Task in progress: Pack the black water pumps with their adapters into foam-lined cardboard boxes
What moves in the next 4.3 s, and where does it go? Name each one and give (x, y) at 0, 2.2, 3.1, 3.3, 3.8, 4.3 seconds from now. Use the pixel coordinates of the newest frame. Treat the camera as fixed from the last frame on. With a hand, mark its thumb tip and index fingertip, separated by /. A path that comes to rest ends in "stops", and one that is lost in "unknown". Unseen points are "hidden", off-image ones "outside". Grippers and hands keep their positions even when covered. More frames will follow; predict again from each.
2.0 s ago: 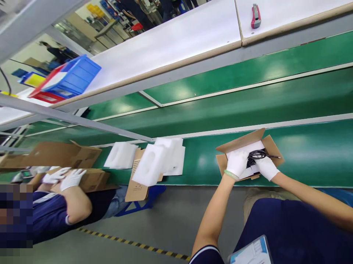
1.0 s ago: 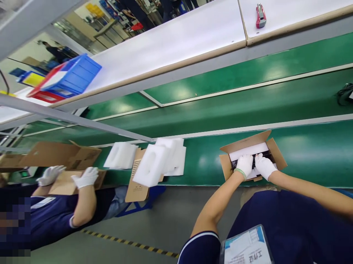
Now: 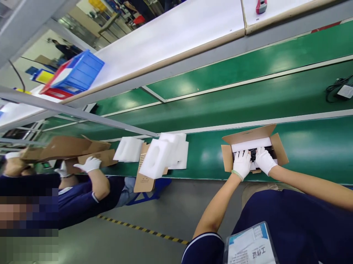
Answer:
black water pump with cable and adapter: (253, 155) (264, 149) (266, 152) (263, 153) (249, 151) hidden
left hand: (251, 161)/(251, 152) (255, 162)/(256, 151) (258, 156)/(260, 152) (259, 156)/(260, 152) (263, 164)/(266, 155) (234, 166)/(234, 160)
right hand: (259, 156)/(258, 147) (249, 160)/(248, 157) (280, 154)/(284, 144) (270, 163)/(274, 152) (279, 137)/(279, 126) (275, 167)/(276, 157)

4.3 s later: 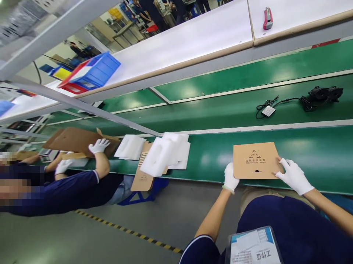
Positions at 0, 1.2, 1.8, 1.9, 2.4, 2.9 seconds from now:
left hand: (235, 168)/(235, 163) (240, 173)/(240, 167) (244, 176)/(246, 171) (246, 176)/(246, 171) (254, 178)/(248, 171) (254, 175)/(248, 171)
right hand: (275, 171)/(277, 161) (278, 170)/(270, 166) (275, 173)/(268, 170) (267, 176)/(262, 172) (260, 174)/(258, 174) (259, 173)/(257, 173)

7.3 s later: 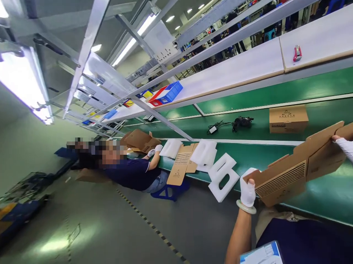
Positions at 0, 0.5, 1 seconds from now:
printed cardboard box: (295, 169) (288, 172) (282, 160)
left hand: (248, 179)/(254, 168) (247, 176)/(242, 151) (259, 154)/(247, 133)

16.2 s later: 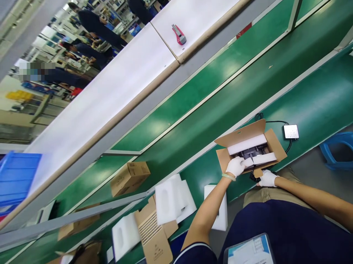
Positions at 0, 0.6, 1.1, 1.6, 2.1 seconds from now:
power adapter with black cable: (291, 132) (290, 139) stops
left hand: (246, 166)/(245, 163) (241, 170)/(241, 166) (241, 171)/(239, 167) (241, 171)/(239, 167) (252, 170)/(249, 158)
right hand: (259, 185)/(258, 179) (277, 156)/(274, 161) (243, 170)/(242, 166) (246, 169)/(244, 166) (275, 177)/(274, 175)

